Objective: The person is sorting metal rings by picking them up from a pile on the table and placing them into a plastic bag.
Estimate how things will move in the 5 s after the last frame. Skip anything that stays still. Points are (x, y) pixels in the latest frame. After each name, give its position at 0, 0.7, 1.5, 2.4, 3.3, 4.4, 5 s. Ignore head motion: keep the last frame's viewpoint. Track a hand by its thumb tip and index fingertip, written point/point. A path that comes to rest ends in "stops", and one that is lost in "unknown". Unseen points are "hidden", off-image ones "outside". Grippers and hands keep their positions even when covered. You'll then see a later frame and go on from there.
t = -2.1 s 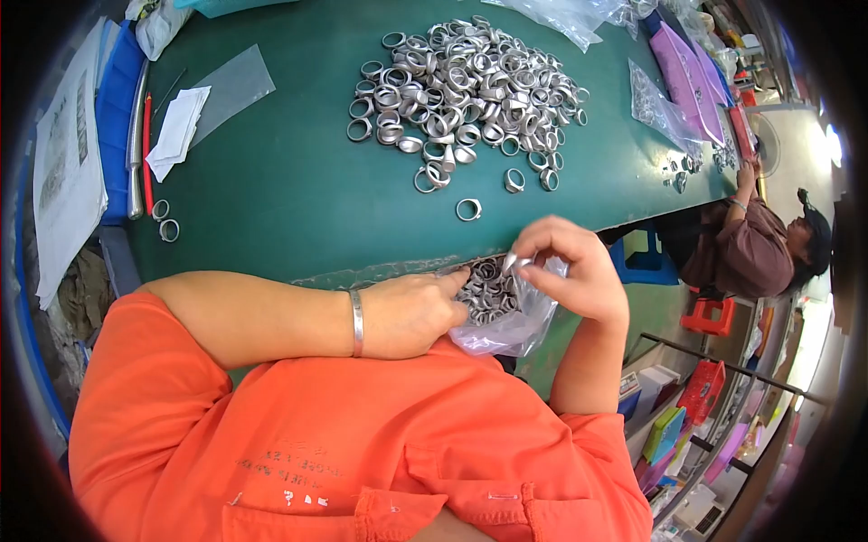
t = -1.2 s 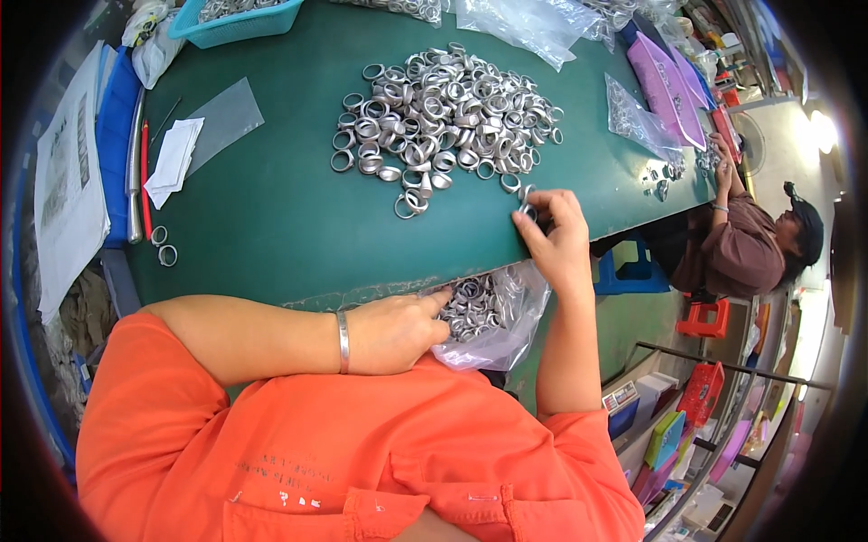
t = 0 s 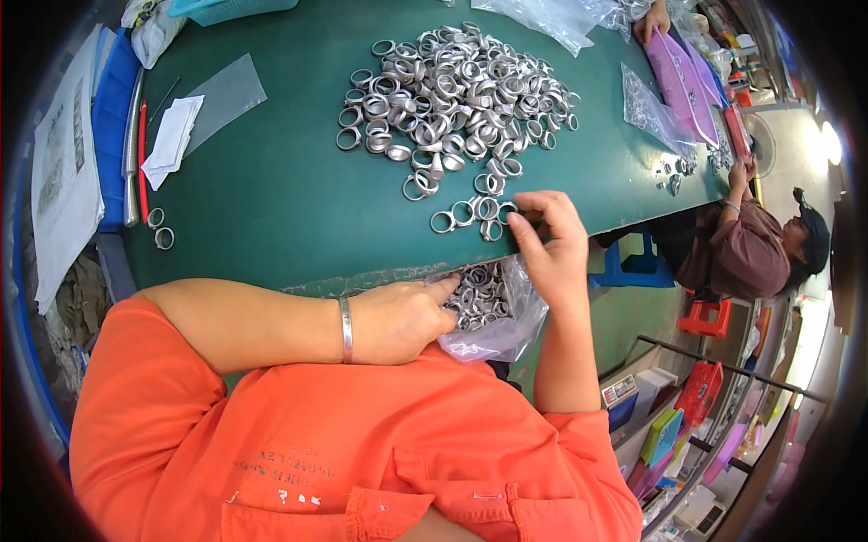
silver metal ring: (442, 222) (442, 222) (465, 234) hidden hidden hidden hidden
right hand: (516, 216)/(520, 203) (507, 264)/(494, 241) (474, 247)/(472, 239) (497, 205)/(500, 179) (416, 200)/(404, 167) (538, 225)/(538, 210) (519, 228)/(524, 213)

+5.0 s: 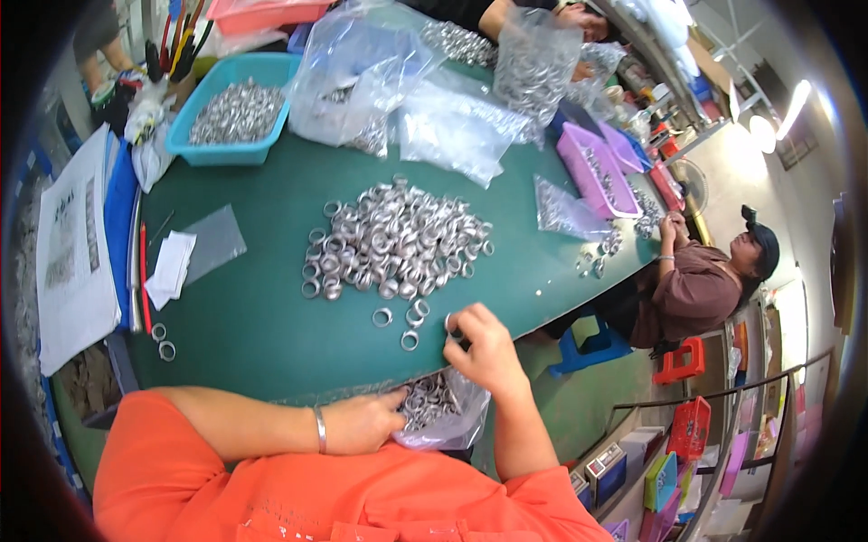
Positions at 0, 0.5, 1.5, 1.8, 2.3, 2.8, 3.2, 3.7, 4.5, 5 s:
right hand: (454, 341)/(456, 328) (416, 322)/(415, 299) (416, 381)/(407, 365) (366, 338)/(355, 316) (380, 316)/(378, 301) (446, 115)/(452, 84) (447, 103)/(443, 78) (456, 109)/(452, 83) (412, 325)/(404, 310) (451, 310)/(454, 292)

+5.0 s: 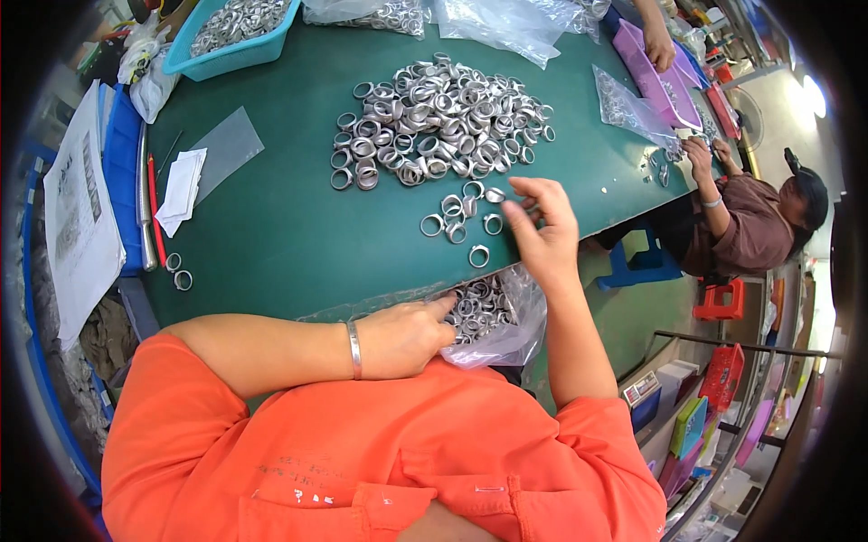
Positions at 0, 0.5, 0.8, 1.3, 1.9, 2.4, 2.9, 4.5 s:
silver metal ring: (495, 195) (500, 225) hidden hidden hidden hidden hidden hidden
right hand: (509, 205)/(513, 183) (507, 221)/(501, 207) (511, 263)/(494, 248) (486, 211)/(482, 198) (492, 279)/(484, 270) (486, 234)/(482, 221) (473, 297)/(458, 292) (530, 260)/(514, 249)

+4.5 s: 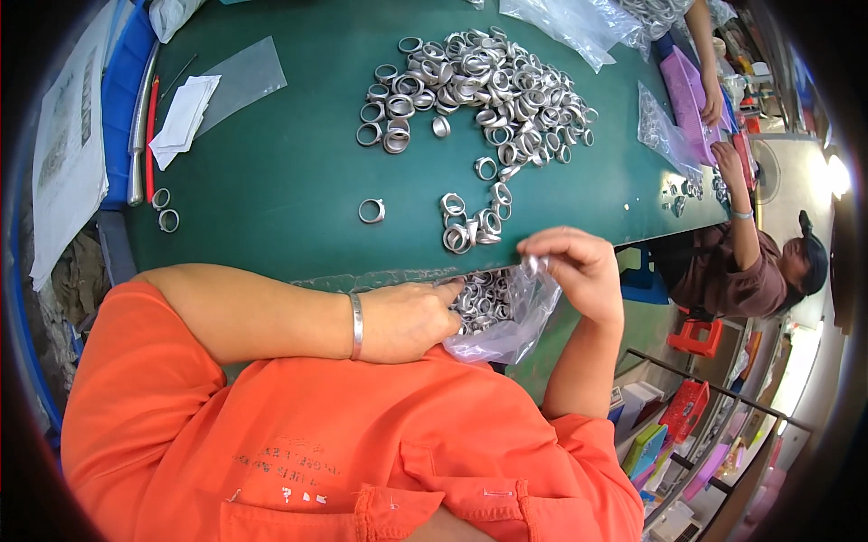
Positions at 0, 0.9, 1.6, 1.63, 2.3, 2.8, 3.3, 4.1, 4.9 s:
right hand: (543, 261)/(532, 247) (518, 251)/(517, 229) (468, 261)/(461, 237) (469, 263)/(463, 238) (497, 264)/(494, 250) (494, 293)/(490, 272) (391, 186)/(382, 143) (558, 223)/(567, 193) (539, 203)/(544, 179)

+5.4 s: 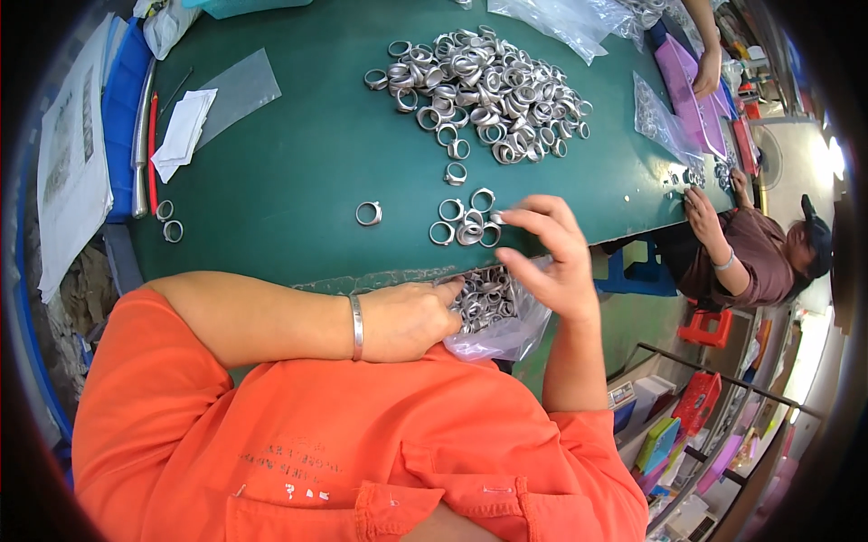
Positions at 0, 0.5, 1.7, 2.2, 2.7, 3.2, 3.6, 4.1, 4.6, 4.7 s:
silver metal ring: (498, 217) (484, 228) hidden hidden hidden hidden hidden hidden hidden hidden
right hand: (504, 252)/(507, 221) (489, 238)/(493, 225) (469, 223)/(464, 203) (390, 99)/(388, 71) (464, 226)/(466, 178) (564, 206)/(564, 197) (534, 224)/(541, 211) (515, 230)/(517, 217) (492, 256)/(510, 231) (488, 256)/(507, 228)

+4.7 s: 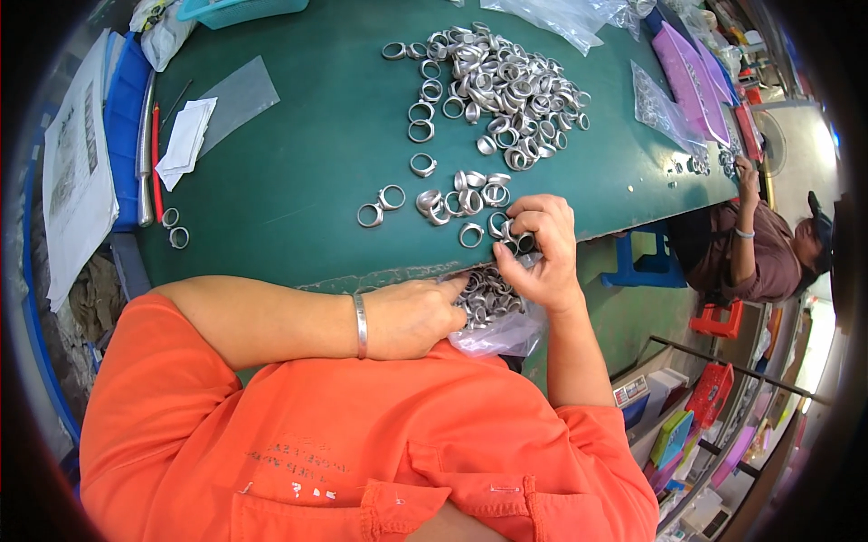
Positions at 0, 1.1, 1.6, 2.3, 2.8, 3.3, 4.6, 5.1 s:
right hand: (491, 250)/(509, 221) (492, 191)/(493, 181) (481, 213)/(485, 200) (453, 220)/(446, 200) (448, 235)/(441, 207) (402, 227)/(380, 213) (572, 193)/(566, 168) (511, 218)/(497, 195)

